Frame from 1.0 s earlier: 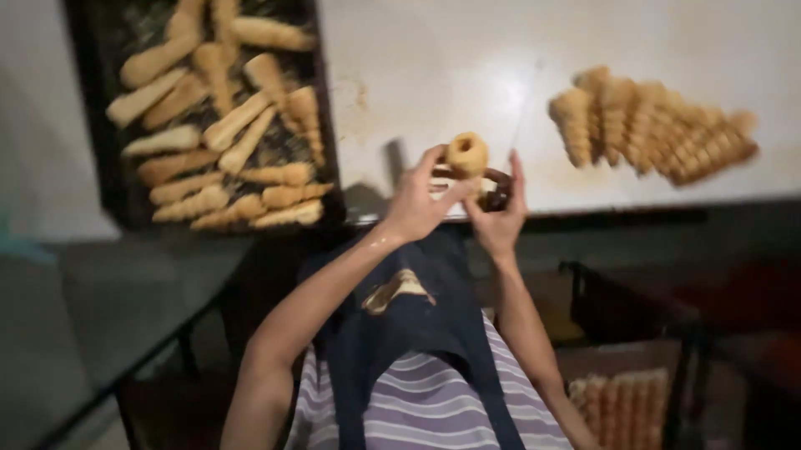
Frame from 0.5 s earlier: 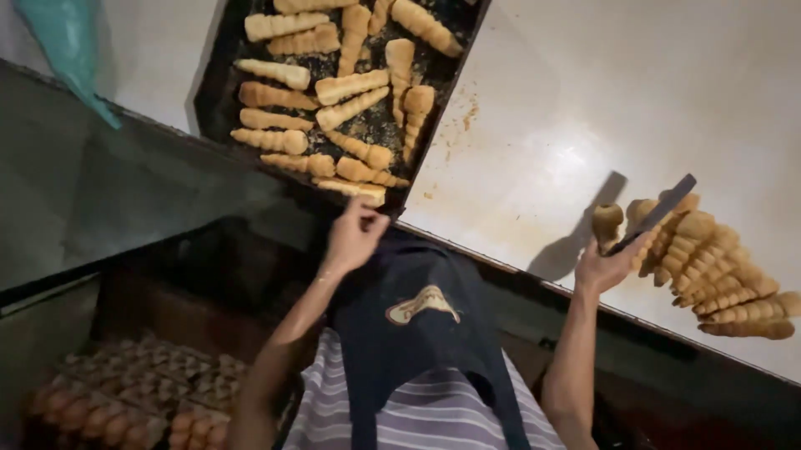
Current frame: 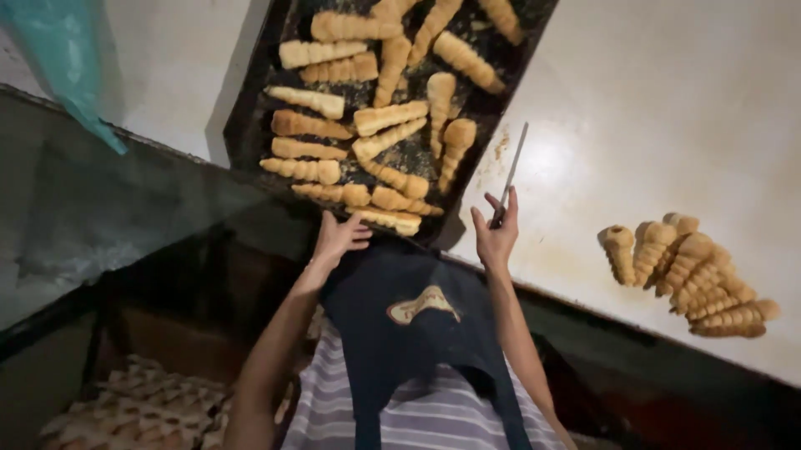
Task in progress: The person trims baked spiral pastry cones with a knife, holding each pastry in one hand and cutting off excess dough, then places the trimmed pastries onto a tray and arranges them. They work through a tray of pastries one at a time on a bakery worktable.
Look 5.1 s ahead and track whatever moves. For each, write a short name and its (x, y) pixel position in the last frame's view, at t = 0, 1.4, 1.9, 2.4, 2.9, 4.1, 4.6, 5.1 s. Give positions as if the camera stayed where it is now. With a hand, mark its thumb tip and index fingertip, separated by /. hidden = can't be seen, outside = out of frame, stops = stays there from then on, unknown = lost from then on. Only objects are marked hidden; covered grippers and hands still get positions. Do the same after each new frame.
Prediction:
long knife with dark handle: (511, 172) (503, 161) (511, 139) (448, 119) (470, 135) (446, 96) (468, 113) (419, 189)
golden spiral pastry cone: (392, 67) (384, 32) (367, 36) (394, 91) (408, 118) (405, 107) stops
pale spiral pastry cone: (320, 53) (320, 53) (320, 53) (320, 53) (320, 53) (327, 15) (363, 71) (400, 126)
left hand: (356, 215)/(338, 209) (390, 63)/(369, 39) (396, 104)/(390, 75) (415, 148)/(410, 126) (340, 156)/(328, 147) (312, 49)/(288, 16) (331, 121)/(295, 93) (338, 152)/(377, 166)
right hand: (474, 212)/(514, 188) (461, 191)/(501, 175) (457, 174)/(504, 154) (409, 174)/(438, 140) (443, 154)/(471, 131) (433, 144)/(457, 111) (435, 161)/(471, 133) (418, 223)/(417, 205)

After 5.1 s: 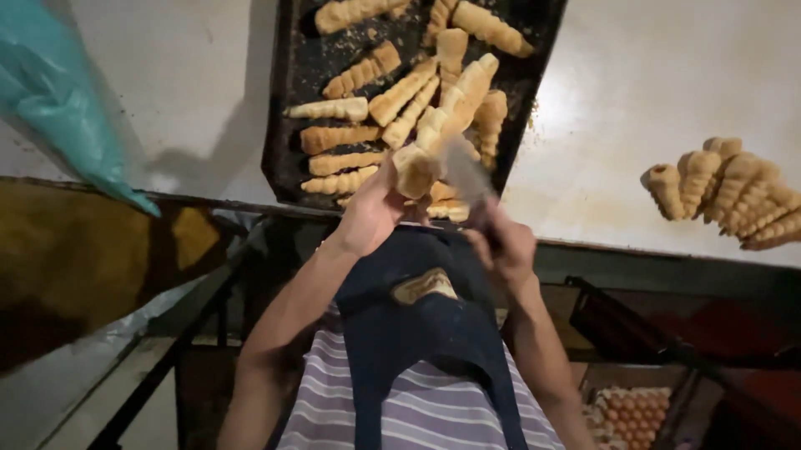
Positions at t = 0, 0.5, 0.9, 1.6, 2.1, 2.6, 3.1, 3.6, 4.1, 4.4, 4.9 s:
long knife with dark handle: (471, 188) (440, 169) (459, 156) (540, 158) (615, 193) (632, 177) (637, 171) (663, 160) (684, 190) (684, 192) (728, 165)
pale spiral pastry cone: (446, 122) (474, 168) (492, 173) (534, 223) (679, 212) outside outside outside outside (694, 203) (708, 168)
left hand: (385, 160)/(426, 169) (400, 178)/(436, 194) (404, 176)/(444, 198) (521, 266)/(525, 176) (601, 201)/(592, 151) outside outside outside (757, 232)/(779, 172) (647, 235)/(640, 183) (528, 173)/(518, 148)
right hand: (472, 222)/(472, 205) (473, 229)/(473, 191) (477, 213)/(496, 186) (488, 241)/(529, 192) (564, 255)/(580, 209) (559, 229)/(589, 202) (542, 251)/(576, 233) (555, 217)/(590, 206) (570, 221)/(611, 213) (615, 212)/(687, 205) (662, 188)/(722, 179)

